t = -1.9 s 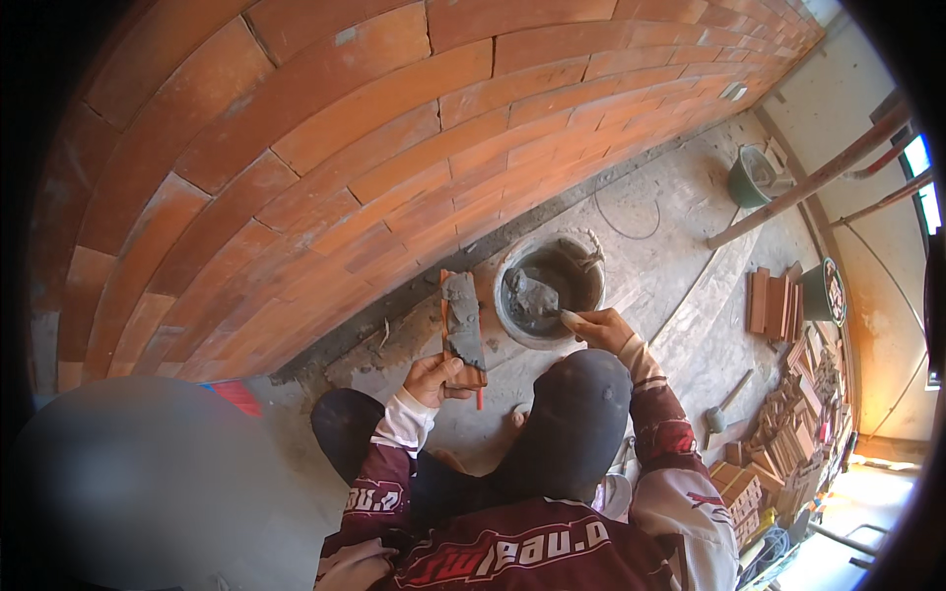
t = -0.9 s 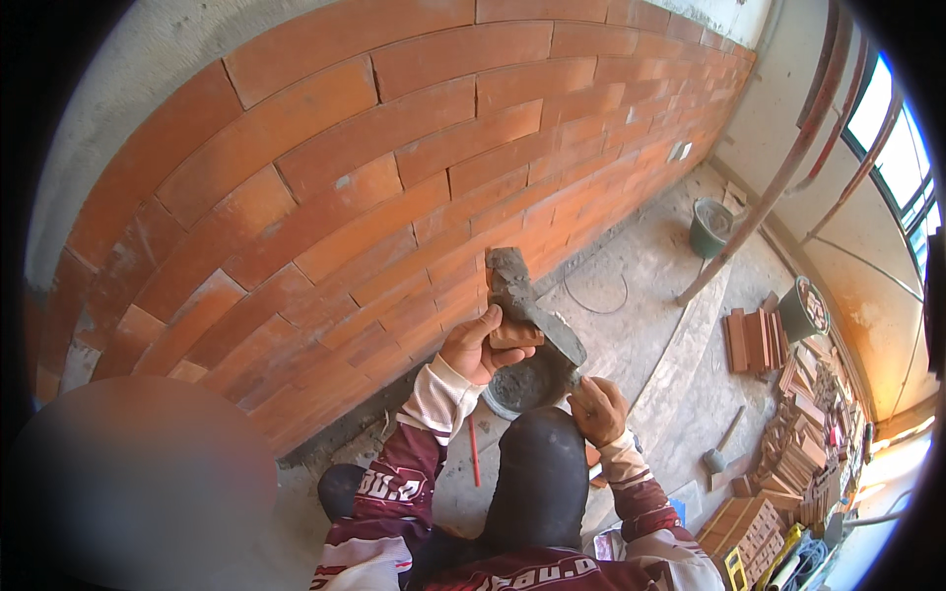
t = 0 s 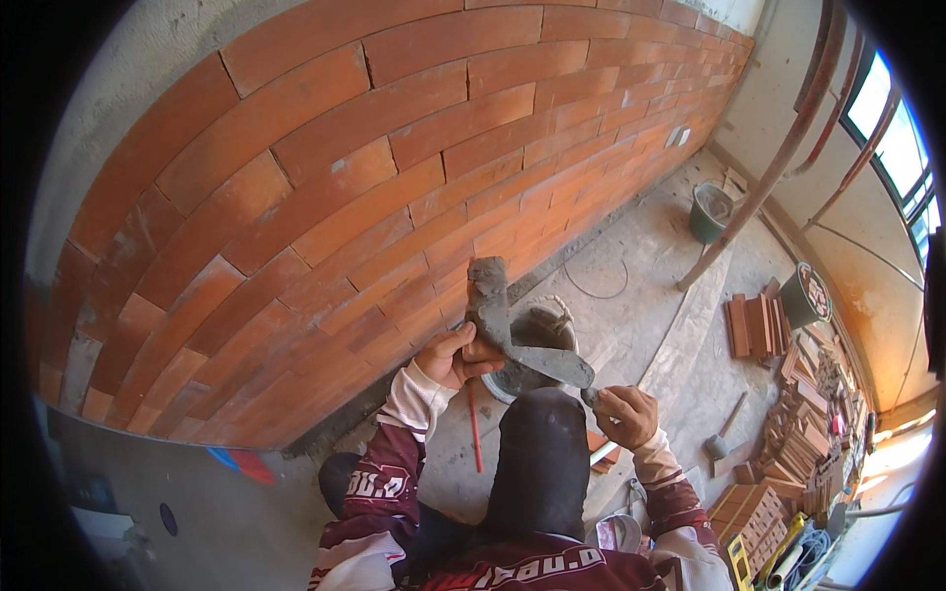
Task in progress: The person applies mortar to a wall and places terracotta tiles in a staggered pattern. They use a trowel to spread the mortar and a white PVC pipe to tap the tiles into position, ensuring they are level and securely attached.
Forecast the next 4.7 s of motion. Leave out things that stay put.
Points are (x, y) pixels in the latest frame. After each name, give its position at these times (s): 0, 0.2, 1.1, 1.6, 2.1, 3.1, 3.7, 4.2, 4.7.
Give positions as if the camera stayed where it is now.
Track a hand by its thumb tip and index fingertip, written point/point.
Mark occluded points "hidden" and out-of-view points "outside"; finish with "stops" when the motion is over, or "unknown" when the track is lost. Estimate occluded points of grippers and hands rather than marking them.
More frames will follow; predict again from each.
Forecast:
terracotta tile with mortar backing: (488, 309) (490, 319) (469, 348) (443, 345) (450, 302) (309, 404) (241, 426) (226, 422) (206, 418)
left hand: (466, 319)/(491, 334) (465, 334)/(493, 358) (442, 385)/(465, 399) (427, 390)/(455, 395) (469, 369)/(484, 376) (226, 476)/(277, 471) (168, 446)/(220, 471) (163, 440)/(199, 465) (136, 424)/(172, 449)
right hand: (601, 407)/(602, 390) (599, 414)/(600, 389) (583, 365)/(591, 375) (502, 389)/(501, 359) (470, 425)/(521, 346) (355, 297)/(368, 244) (289, 336)/(307, 293) (278, 335)/(282, 287) (276, 319)/(278, 283)

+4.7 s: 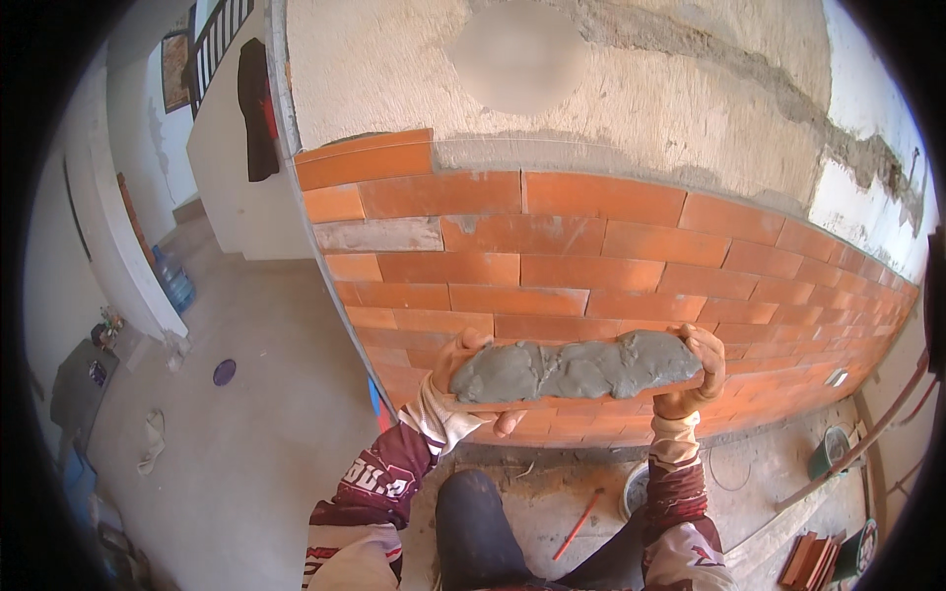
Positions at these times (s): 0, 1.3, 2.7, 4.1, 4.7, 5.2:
terracotta tile with mortar backing: (576, 371) (529, 153) (519, 146) stops
left hand: (471, 325)/(521, 367) (446, 116)/(440, 119) (439, 150)/(436, 124) (431, 162)/(437, 118) stops
right hand: (664, 354)/(689, 341) (611, 172)/(632, 168) (591, 156)/(612, 156) (595, 163)/(613, 163) stops

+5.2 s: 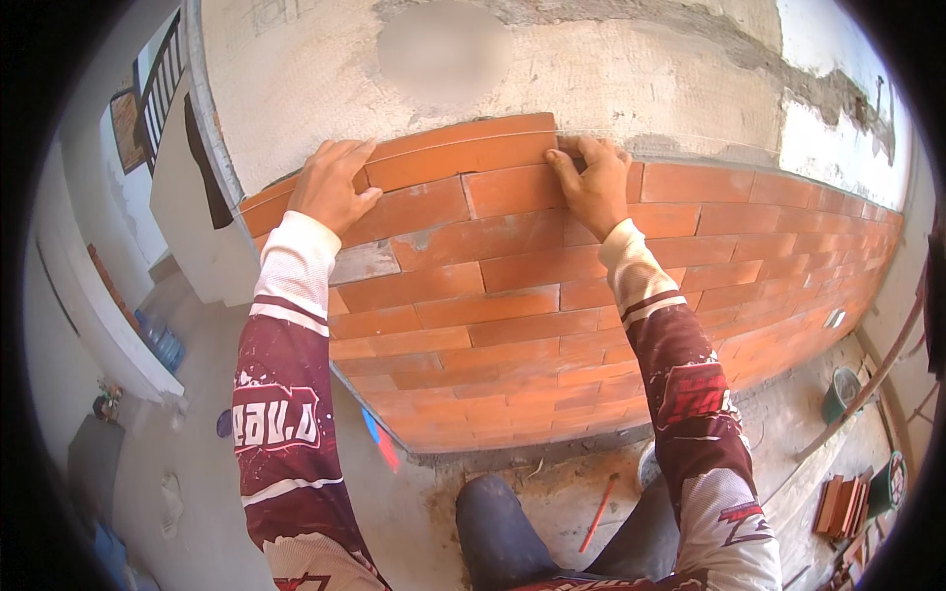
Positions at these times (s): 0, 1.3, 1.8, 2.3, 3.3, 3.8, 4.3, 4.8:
terracotta tile with mortar backing: (460, 148) hidden hidden (462, 149) (462, 149) (462, 149) (455, 172) (461, 178)
hammer with white PVC pipe handle: hidden (691, 550) (685, 568) (703, 577) (868, 378) (601, 433) (568, 303) (543, 269)
right hand: (550, 152)/(559, 148) (724, 452)/(725, 450) (697, 541)/(702, 547) (685, 566)/(672, 571) (922, 256)/(869, 281) (727, 424)/(727, 442) (675, 364)/(666, 382) (627, 335)/(616, 366)

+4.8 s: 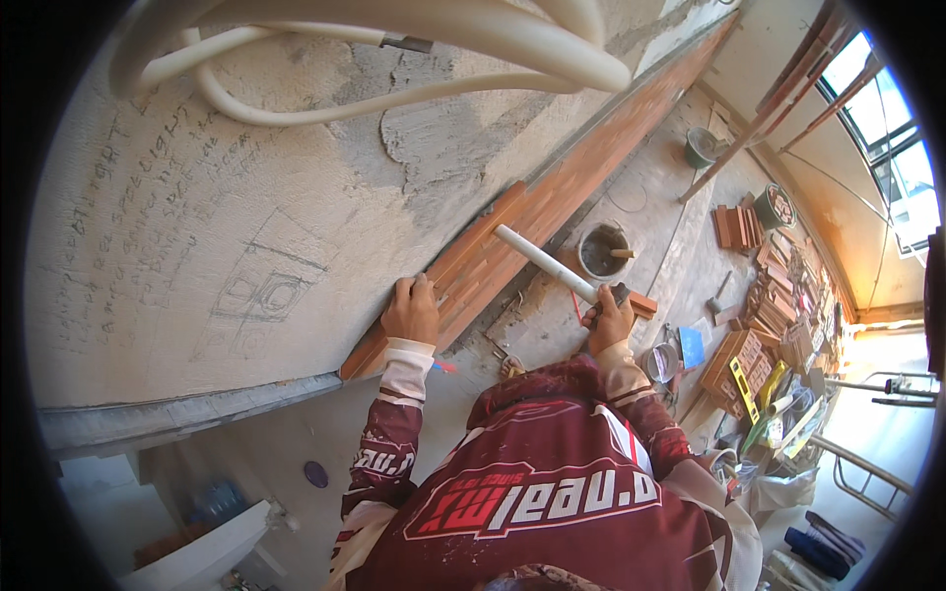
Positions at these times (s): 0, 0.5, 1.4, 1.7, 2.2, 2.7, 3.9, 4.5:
hammer with white PVC pipe handle: (557, 269) (550, 267) (545, 278) stops
right hand: (606, 284)/(603, 290) (600, 285)/(596, 286) (594, 292)/(592, 298) (592, 290)/(590, 293) (587, 292)/(587, 293) (594, 293)/(593, 296) (591, 294)/(590, 297) (580, 302)/(596, 291)

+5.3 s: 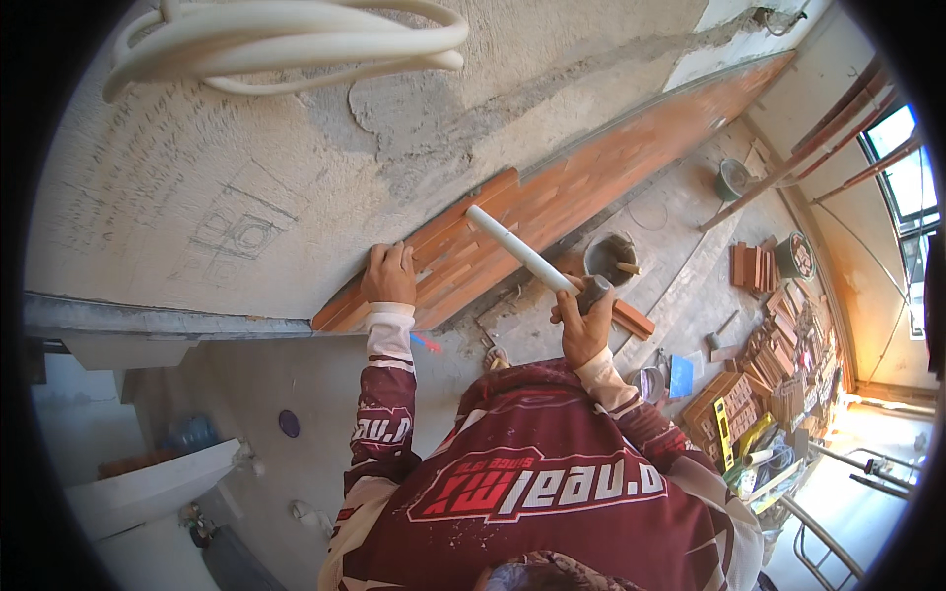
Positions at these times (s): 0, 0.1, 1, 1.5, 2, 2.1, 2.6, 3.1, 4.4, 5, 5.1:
hammer with white PVC pipe handle: (529, 256) (528, 254) (532, 254) (532, 252) (580, 235) (577, 228) (586, 245) (528, 269) (525, 259) (529, 258) (536, 257)
right hand: (563, 293)/(581, 280) (564, 293)/(581, 279) (566, 290)/(582, 278) (568, 289)/(583, 276) (612, 265)/(620, 265) (614, 259)/(620, 259) (620, 278)/(627, 275) (571, 294)/(581, 286) (568, 283)/(577, 277) (571, 280)/(581, 275) (578, 282)/(587, 277)

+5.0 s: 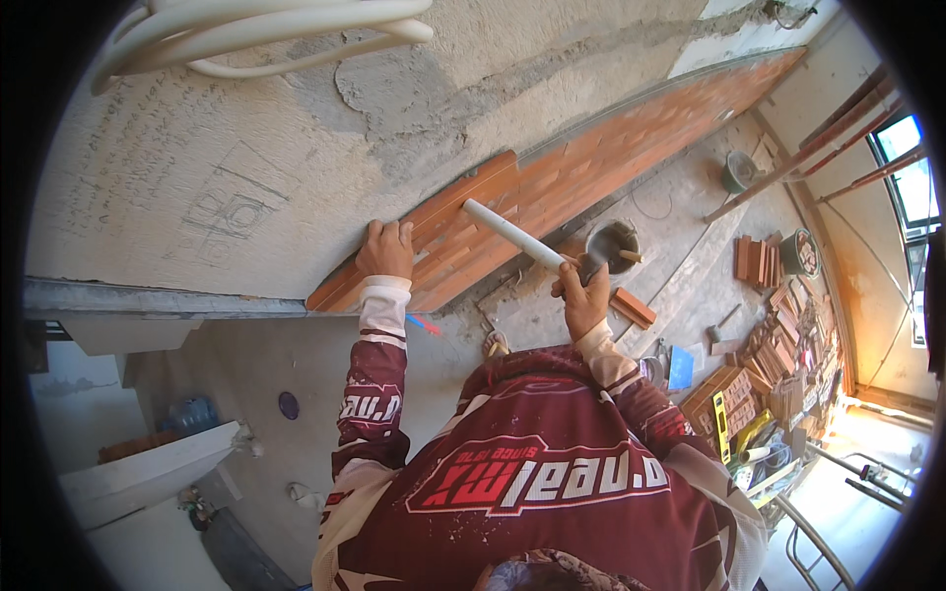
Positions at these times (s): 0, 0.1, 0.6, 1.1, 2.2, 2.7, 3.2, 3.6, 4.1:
hammer with white PVC pipe handle: (525, 241) (531, 241) (566, 215) stops
right hand: (567, 265)/(577, 260) (573, 267)/(584, 262) (605, 245)/(611, 247) (605, 243)/(610, 246) (601, 244)/(605, 246) stops

